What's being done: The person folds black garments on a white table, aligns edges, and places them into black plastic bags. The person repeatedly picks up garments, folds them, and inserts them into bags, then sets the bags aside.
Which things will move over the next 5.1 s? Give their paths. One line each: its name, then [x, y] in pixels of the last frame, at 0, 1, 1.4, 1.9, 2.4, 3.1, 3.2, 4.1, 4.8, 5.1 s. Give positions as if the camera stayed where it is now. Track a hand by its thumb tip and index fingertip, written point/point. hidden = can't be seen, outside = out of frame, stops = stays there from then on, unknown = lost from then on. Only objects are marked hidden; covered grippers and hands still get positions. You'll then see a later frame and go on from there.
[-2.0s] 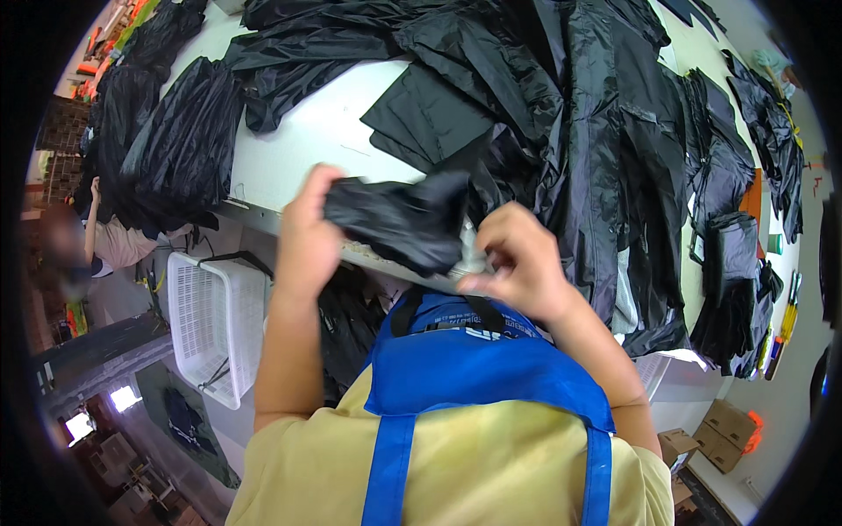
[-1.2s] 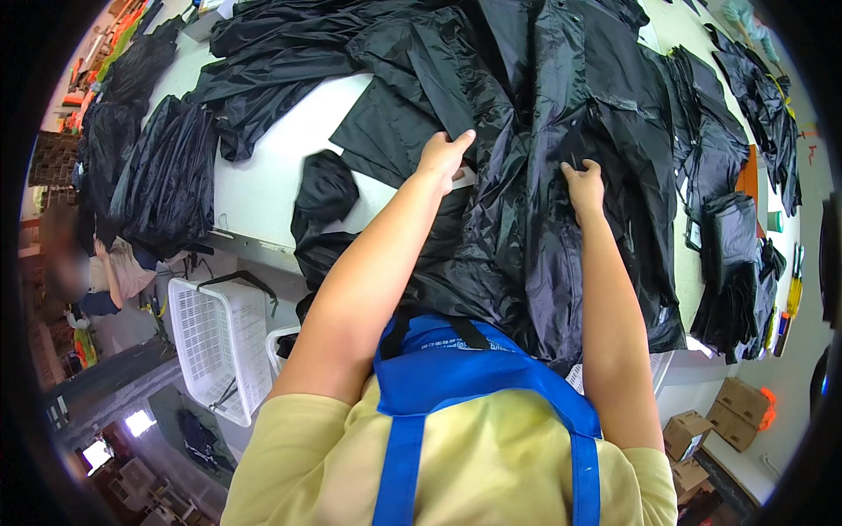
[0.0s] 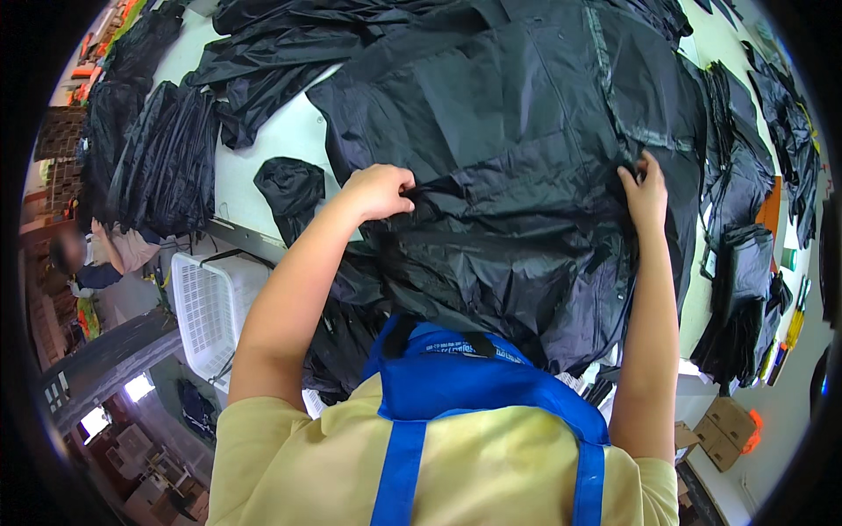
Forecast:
black rain jacket: [513, 184] [451, 140] [458, 181] [520, 177] [540, 172] [519, 194] [518, 193] [506, 191] [526, 232] [574, 230]
thread snips on a cord: hidden [468, 207] [489, 289] hidden hidden hidden hidden [631, 151] [658, 183] [675, 167]
left hand: [411, 190]/[410, 176] [356, 182]/[356, 164] [365, 222]/[327, 158] [314, 123]/[266, 90] [543, 218]/[556, 146] [427, 147]/[427, 124] [417, 140]/[420, 119] [464, 291]/[498, 245] [560, 139]/[572, 129] [585, 171]/[610, 104]
right hand: [620, 167]/[641, 152] [478, 190]/[456, 171] [498, 278]/[470, 251] [676, 180]/[696, 168] [701, 187]/[707, 192] [517, 329]/[507, 316] [518, 332]/[508, 320] [617, 147]/[599, 130] [643, 204]/[622, 172] [657, 173]/[642, 157]

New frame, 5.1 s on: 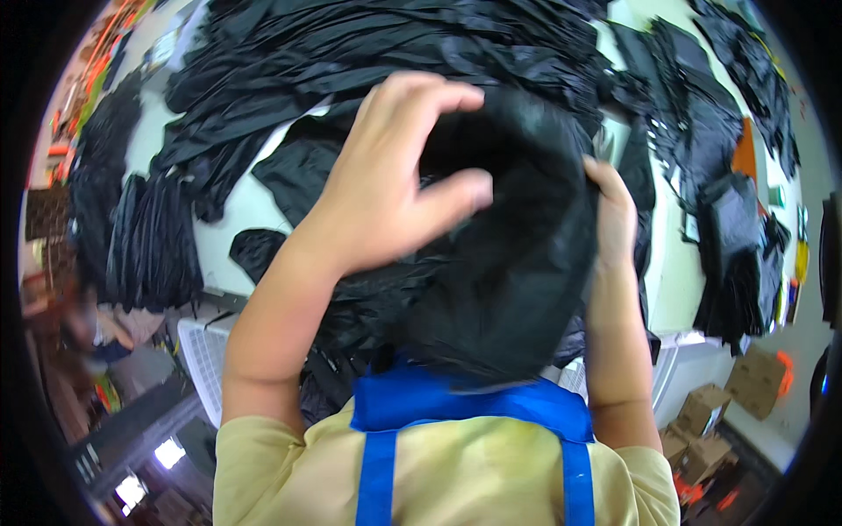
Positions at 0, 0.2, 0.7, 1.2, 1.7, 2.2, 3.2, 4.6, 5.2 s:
black rain jacket: [493, 250] [458, 197] [498, 209] [466, 248] [422, 241] [461, 272] [488, 218] [379, 204] [485, 182]
thread snips on a cord: [603, 147] [621, 136] [648, 120] [638, 267] [591, 299] [616, 275] hidden hidden hidden
left hand: [475, 196]/[483, 119] [470, 327]/[528, 274] [452, 174]/[432, 111] [457, 206]/[490, 197] [476, 342]/[488, 277] [414, 246]/[441, 237] [466, 279]/[459, 237] [460, 231]/[474, 203] [409, 161]/[410, 151]
right hand: [582, 160]/[564, 148] [524, 91]/[503, 89] [625, 127]/[632, 114] [614, 284]/[595, 250] [557, 302]/[547, 296] [617, 256]/[594, 287] [764, 195]/[749, 192] [552, 201]/[512, 153] [745, 61]/[729, 44]

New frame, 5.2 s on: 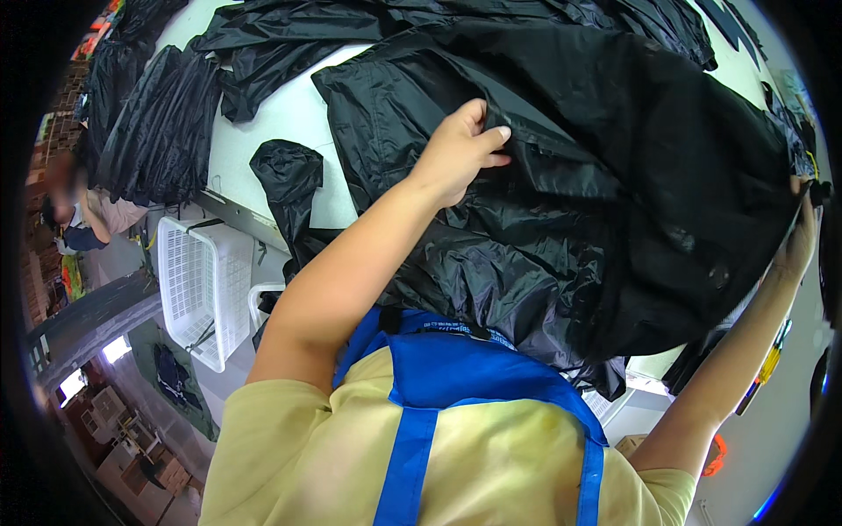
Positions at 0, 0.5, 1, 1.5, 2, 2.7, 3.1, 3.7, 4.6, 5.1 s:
black rain jacket: [566, 184] [494, 243] [477, 289] [437, 240] [430, 243] [451, 231] [441, 233] [452, 247] [459, 273] [476, 287]
thread snips on a cord: hidden [591, 216] [509, 259] [440, 294] [394, 297] [415, 214] [424, 181] [441, 203] [519, 224] [542, 224]
left hand: [507, 133]/[508, 123] [467, 228]/[466, 159] [425, 251]/[411, 248] [360, 272]/[356, 269] [363, 279]/[359, 276] [392, 266]/[380, 266] [395, 244]/[387, 242] [403, 221]/[392, 208] [436, 234]/[433, 239] [459, 256]/[460, 259]
right hand: [805, 197]/[800, 178] [532, 250]/[553, 217] [608, 211]/[611, 182] [444, 301]/[449, 265] [409, 298]/[419, 273] [413, 198]/[382, 148] [428, 208]/[425, 189] [432, 225]/[429, 216] [473, 241]/[480, 224] [489, 235]/[502, 225]

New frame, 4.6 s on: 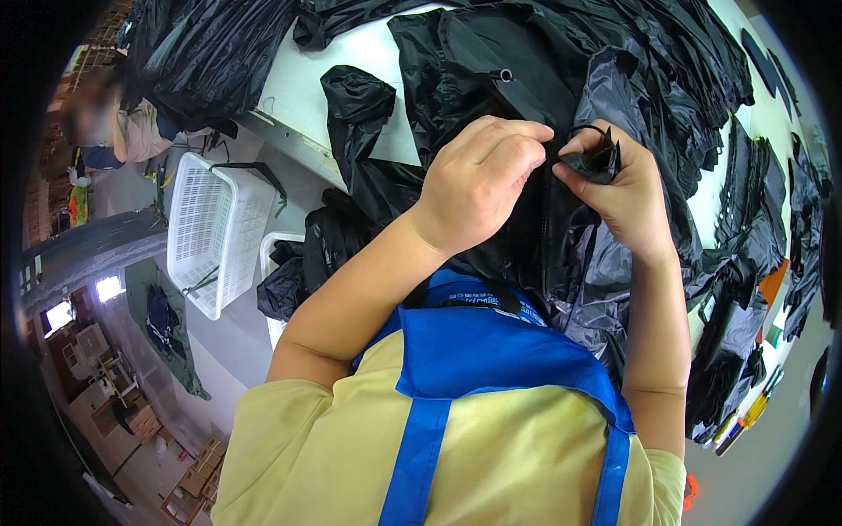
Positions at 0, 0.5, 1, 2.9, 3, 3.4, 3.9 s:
black rain jacket: [546, 197] [559, 214] [508, 163] hidden [529, 155] [588, 186] [549, 160]
thread snips on a cord: [612, 155] [631, 162] hidden [719, 304] [716, 297] stops
left hand: [532, 155]/[536, 152] [549, 181]/[556, 177] [369, 125]/[365, 94] unknown
right hand: [561, 172]/[570, 156] [576, 169]/[589, 162] [662, 135]/[666, 136] [691, 318]/[690, 297] [612, 388]/[623, 341] [710, 363]/[723, 345] [639, 295]/[649, 271]

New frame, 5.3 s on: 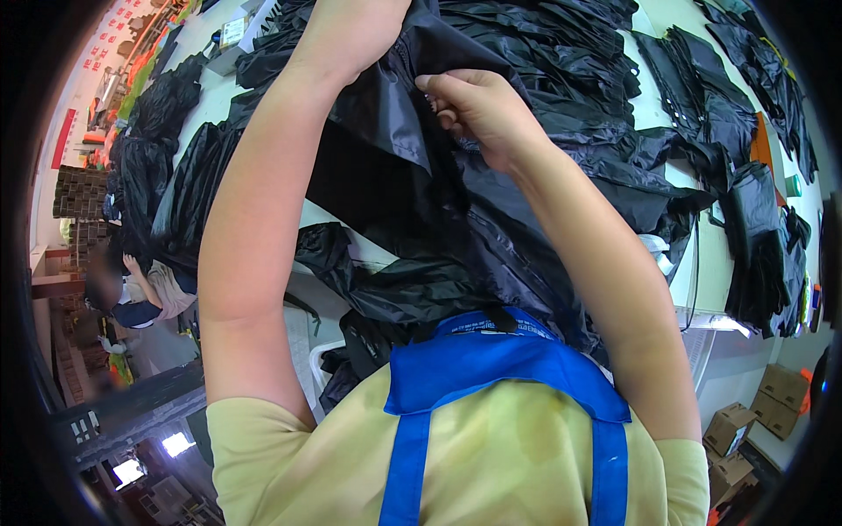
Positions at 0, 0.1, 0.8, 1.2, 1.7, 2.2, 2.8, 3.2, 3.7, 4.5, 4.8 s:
black rain jacket: [454, 197] [461, 200] [501, 195] [517, 179] [531, 182] [539, 177] [533, 179] [533, 180] [546, 174] [568, 180] [574, 181]
left hand: outside outside [266, 56]/[243, 63] [541, 251]/[562, 221] [546, 213]/[547, 196] [536, 228]/[538, 216] [544, 228]/[538, 213] [535, 236]/[536, 221] [550, 233]/[559, 203] [657, 254]/[659, 240] [638, 267]/[646, 247]
right hand: [416, 80]/[429, 110] [430, 90]/[438, 118] [649, 277]/[656, 295] [628, 275]/[634, 251] [637, 253]/[641, 244] [649, 252]/[653, 246] [630, 245]/[634, 238] [644, 253]/[649, 247] [646, 263]/[652, 258] [652, 269]/[661, 267] [648, 268]/[651, 265]

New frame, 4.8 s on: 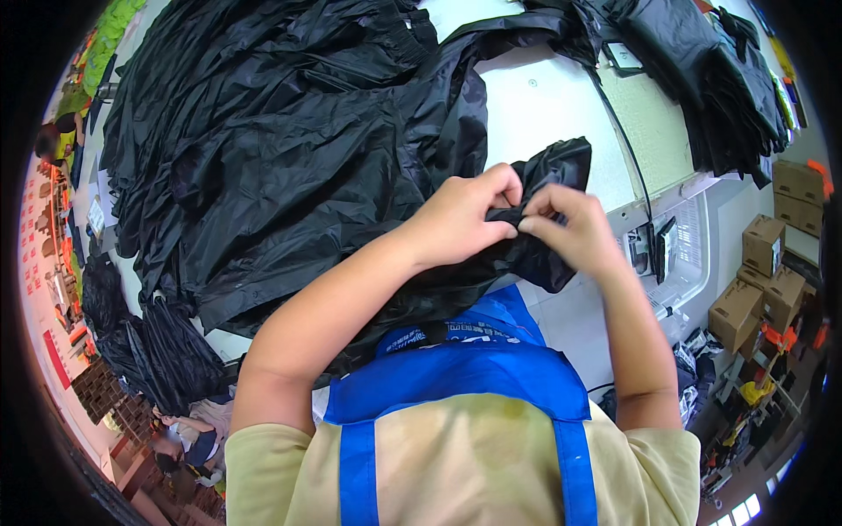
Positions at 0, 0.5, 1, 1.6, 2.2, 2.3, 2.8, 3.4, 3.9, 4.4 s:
black rain jacket: [362, 191] [362, 191] [349, 197] [315, 245] [305, 228] [312, 229] [306, 242] [296, 257] [401, 196] [332, 261]
thread snips on a cord: [591, 68] [601, 63] [662, 129] [587, 168] [451, 241] [450, 238] [530, 244] [502, 269] [426, 281] [383, 288]
left hand: [511, 233]/[510, 201] [464, 191]/[471, 165] [446, 199]/[465, 164] [416, 213]/[425, 182] [438, 240]/[435, 238] [440, 247]/[437, 238] [434, 268]/[449, 230] [407, 278]/[426, 228] [288, 291]/[259, 274] [306, 352]/[285, 328]
right hand: [531, 221]/[535, 215] [592, 61]/[609, 48] [658, 129]/[658, 125] [515, 235]/[506, 233] [462, 269]/[466, 259] [462, 268]/[469, 262] [533, 258]/[524, 215] [478, 287]/[496, 238] [653, 142]/[660, 122] [417, 280]/[393, 267]

